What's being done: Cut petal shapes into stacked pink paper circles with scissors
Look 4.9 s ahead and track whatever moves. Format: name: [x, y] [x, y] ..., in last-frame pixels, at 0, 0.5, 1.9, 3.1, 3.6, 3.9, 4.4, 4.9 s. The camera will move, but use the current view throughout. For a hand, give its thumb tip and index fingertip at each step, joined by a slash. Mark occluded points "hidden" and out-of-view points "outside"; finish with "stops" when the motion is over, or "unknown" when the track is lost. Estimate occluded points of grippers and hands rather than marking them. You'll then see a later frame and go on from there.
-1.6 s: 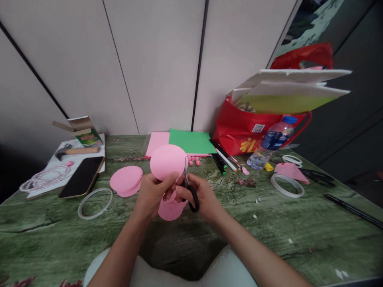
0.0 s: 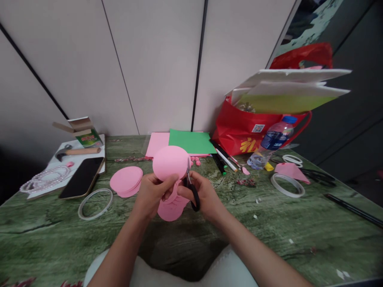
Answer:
right hand: [175, 193]/[181, 182] [175, 191]/[181, 183] [173, 196]/[179, 192] [174, 193]/[180, 185] [175, 193]/[181, 188] [173, 195]/[180, 190] [174, 195]/[180, 182] [174, 195]/[181, 185]

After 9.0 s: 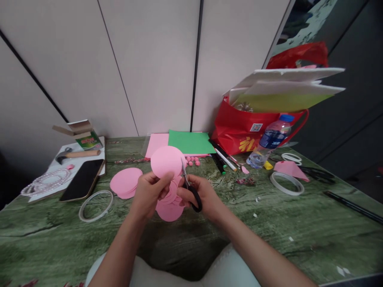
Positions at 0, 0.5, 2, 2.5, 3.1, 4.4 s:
left hand: [175, 175]/[167, 187] [179, 177]/[172, 188] [175, 176]/[168, 185] [173, 171]/[170, 179] [178, 177]/[170, 186] [169, 170]/[165, 180]

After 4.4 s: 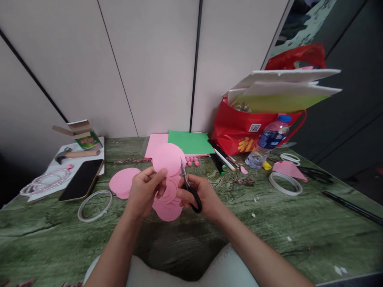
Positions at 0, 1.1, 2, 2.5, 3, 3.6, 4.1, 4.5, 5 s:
stacked pink paper circles: [168, 160] [165, 167] [164, 165] [164, 164] [167, 169] [166, 167] stops
left hand: [168, 169]/[163, 180] [174, 177]/[170, 189] [173, 176]/[166, 188] [172, 174]/[168, 188] [176, 177]/[172, 190] [175, 177]/[169, 189] [171, 173]/[168, 186] [172, 175]/[163, 189] [170, 174]/[163, 186]

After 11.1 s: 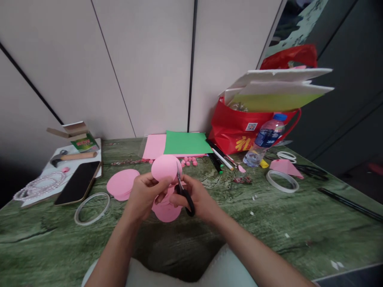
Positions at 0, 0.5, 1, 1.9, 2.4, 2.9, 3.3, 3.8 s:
left hand: [173, 179]/[167, 187] [173, 179]/[167, 185] [169, 176]/[165, 182] [171, 178]/[166, 185] [169, 177]/[164, 183] [165, 172]/[160, 182] [169, 173]/[164, 188] [172, 178]/[165, 188]

